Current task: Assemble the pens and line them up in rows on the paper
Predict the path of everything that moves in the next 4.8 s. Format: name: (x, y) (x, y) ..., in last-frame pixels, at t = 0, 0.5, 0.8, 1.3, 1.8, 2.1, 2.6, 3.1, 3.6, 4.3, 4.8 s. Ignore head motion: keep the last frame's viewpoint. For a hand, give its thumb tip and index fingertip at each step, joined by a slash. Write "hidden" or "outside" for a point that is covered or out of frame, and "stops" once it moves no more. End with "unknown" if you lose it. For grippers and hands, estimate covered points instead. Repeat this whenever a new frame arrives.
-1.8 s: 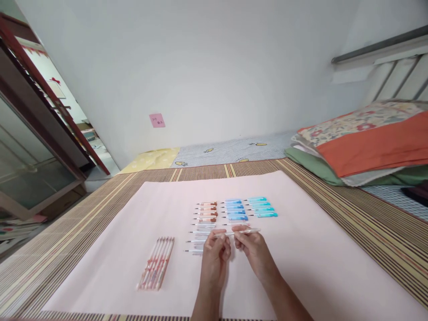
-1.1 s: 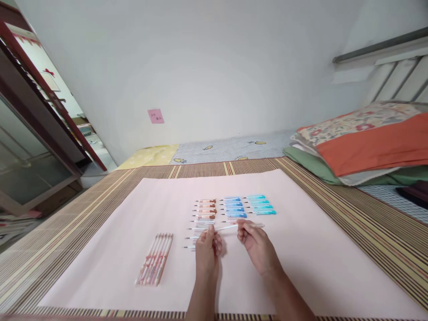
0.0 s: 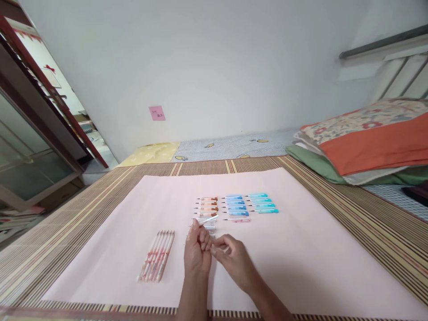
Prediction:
pink patterned pen barrel: (214, 249) (232, 260) (231, 261) (233, 262) (237, 265) (237, 265) (238, 268) (242, 271) (243, 272) (243, 271) (239, 265)
white pen refill: (209, 219) (227, 226) (238, 224) (233, 230) (234, 243) (235, 243) (235, 244) (238, 244) (239, 245) (239, 245) (234, 240)
translucent pink pen cap: (198, 225) (213, 230) (215, 230) (218, 231) (237, 234) (239, 234) (238, 224) (239, 222) stops
left hand: (198, 219)/(200, 232) (219, 222)/(217, 234) (217, 222)/(217, 234) (223, 224)/(226, 231) (234, 228)/(231, 242) (237, 229)/(233, 241) (237, 234)/(237, 232) (239, 235)/(240, 233) (240, 236)/(241, 234) (240, 236)/(241, 234) (234, 233)/(232, 231)
right hand: (211, 246)/(215, 247) (239, 222)/(239, 226) (248, 216)/(248, 225) (234, 228)/(237, 233) (235, 236)/(235, 236) (237, 235)/(235, 237) (246, 224)/(242, 225) (248, 222)/(243, 224) (248, 223)/(244, 226) (248, 222)/(244, 226) (239, 234)/(241, 237)

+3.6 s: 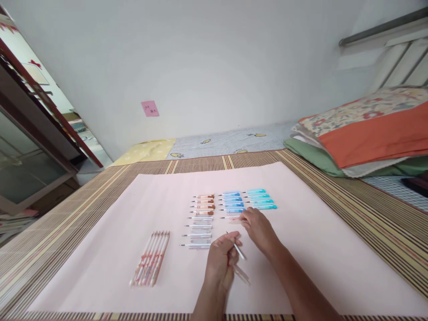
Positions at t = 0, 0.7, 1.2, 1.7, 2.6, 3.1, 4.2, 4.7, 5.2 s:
pink patterned pen barrel: (241, 274) (240, 273) (237, 266) (238, 270) (242, 271) (242, 271) (242, 271) (237, 264) (232, 243)
white pen refill: (236, 246) (236, 247) (230, 241) (234, 228) (236, 224) stops
left hand: (238, 236)/(239, 234) (237, 236)/(238, 233) (231, 233)/(229, 230) (236, 237)/(235, 233) (239, 236)/(237, 227) (239, 235)/(238, 227) (239, 235)/(239, 228) (228, 227)/(231, 223) (213, 221)/(217, 216)
right hand: (246, 221)/(242, 224) (245, 220)/(242, 224) (236, 233)/(239, 236) (247, 228)/(246, 232) (254, 225)/(255, 227) (251, 223)/(253, 227) (253, 222)/(251, 227) (247, 225)/(247, 225) (230, 249)/(232, 250)

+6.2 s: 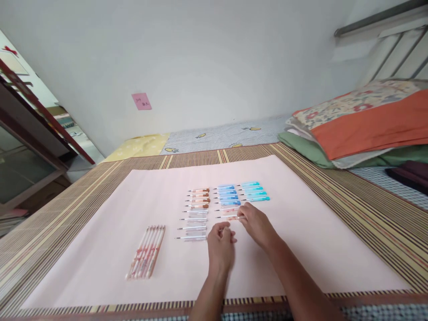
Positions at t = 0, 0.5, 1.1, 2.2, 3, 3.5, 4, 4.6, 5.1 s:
right hand: (243, 217)/(240, 220) (242, 216)/(240, 219) (249, 216)/(250, 217) (247, 217)/(246, 218) (247, 217)/(246, 216) (245, 214)/(247, 216) (247, 202)/(246, 205) (254, 214)/(252, 219) (254, 214)/(251, 219)

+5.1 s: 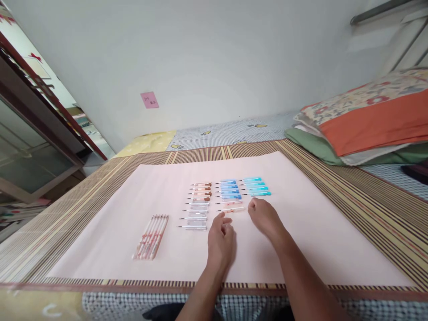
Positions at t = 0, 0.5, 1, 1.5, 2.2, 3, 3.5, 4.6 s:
pink patterned pen barrel: (160, 238) (160, 238) (160, 238) (163, 230) (186, 223) (236, 200) stops
left hand: (230, 226)/(225, 213) (230, 225)/(225, 213) (214, 233)/(215, 228) (160, 232)/(160, 233) (183, 218)/(180, 216) (226, 211)/(222, 206) (227, 205)/(224, 208) (215, 200)/(222, 211)
right hand: (254, 208)/(251, 213) (253, 207)/(251, 213) (252, 202)/(250, 206) (251, 195)/(249, 197) (248, 194)/(247, 199) (236, 199)/(233, 201) (231, 197)/(232, 205) (228, 198)/(230, 205)

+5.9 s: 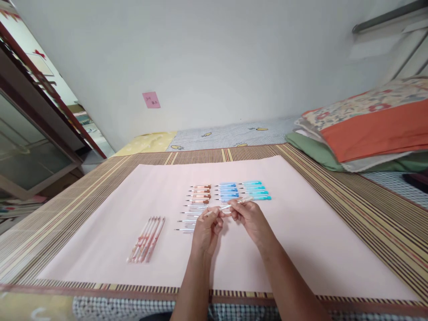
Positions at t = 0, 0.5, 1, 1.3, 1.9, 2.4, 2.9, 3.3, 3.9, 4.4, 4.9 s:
pink patterned pen barrel: (238, 202) (248, 197) (235, 205) (216, 226) (222, 243) (222, 238) (223, 238) (220, 242) (215, 252) (208, 248) (202, 243)
white pen refill: (225, 208) (224, 204) (210, 196) (209, 196) (227, 203) (237, 197) (226, 203) (220, 212) (222, 218) (214, 218) (199, 212)
translucent pink pen cap: (213, 212) (209, 211) (205, 213) (203, 211) (215, 214) (213, 209) (213, 211) (219, 215) (221, 220) (239, 203) (230, 218)
left hand: (220, 208)/(217, 212) (214, 208)/(212, 206) (209, 206)/(207, 202) (205, 204)/(204, 205) (218, 210)/(218, 214) (212, 206)/(211, 213) (212, 206)/(211, 212) (217, 209)/(217, 211) (214, 213)/(214, 224) (206, 211)/(207, 214) (192, 209)/(194, 209)
right hand: (231, 200)/(229, 206) (241, 194)/(244, 197) (234, 201)/(233, 199) (210, 223)/(217, 221) (226, 200)/(227, 204) (241, 192)/(241, 198) (229, 205)/(229, 203) (224, 219)/(221, 216) (221, 220)/(218, 223) (239, 206)/(240, 202) (239, 221)/(236, 221)

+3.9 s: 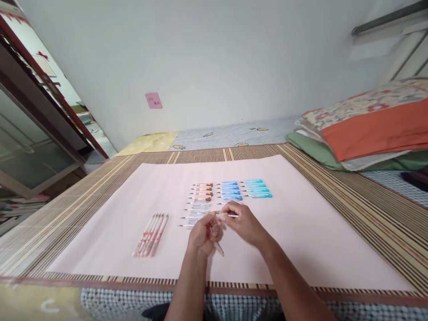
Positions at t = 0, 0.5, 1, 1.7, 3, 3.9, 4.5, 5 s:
pink patterned pen barrel: (218, 247) (211, 243) (205, 238) (207, 238) (221, 249) (207, 240) stops
white pen refill: (225, 214) (217, 214) (202, 209) (204, 209) (229, 220) (234, 217) stops
translucent pink pen cap: (223, 216) (241, 199) (232, 215) (233, 214) hidden (235, 215) stops
left hand: (217, 210)/(217, 220) (209, 208)/(210, 211) (195, 206)/(197, 206) (197, 206)/(199, 207) (219, 210)/(221, 214) (201, 207)/(202, 208) stops
right hand: (223, 216)/(221, 218) (241, 203)/(242, 199) (241, 218)/(238, 218) (245, 214)/(241, 217) (243, 223)/(240, 226) (253, 216)/(250, 220) (247, 217)/(253, 220) (246, 217)/(250, 220)

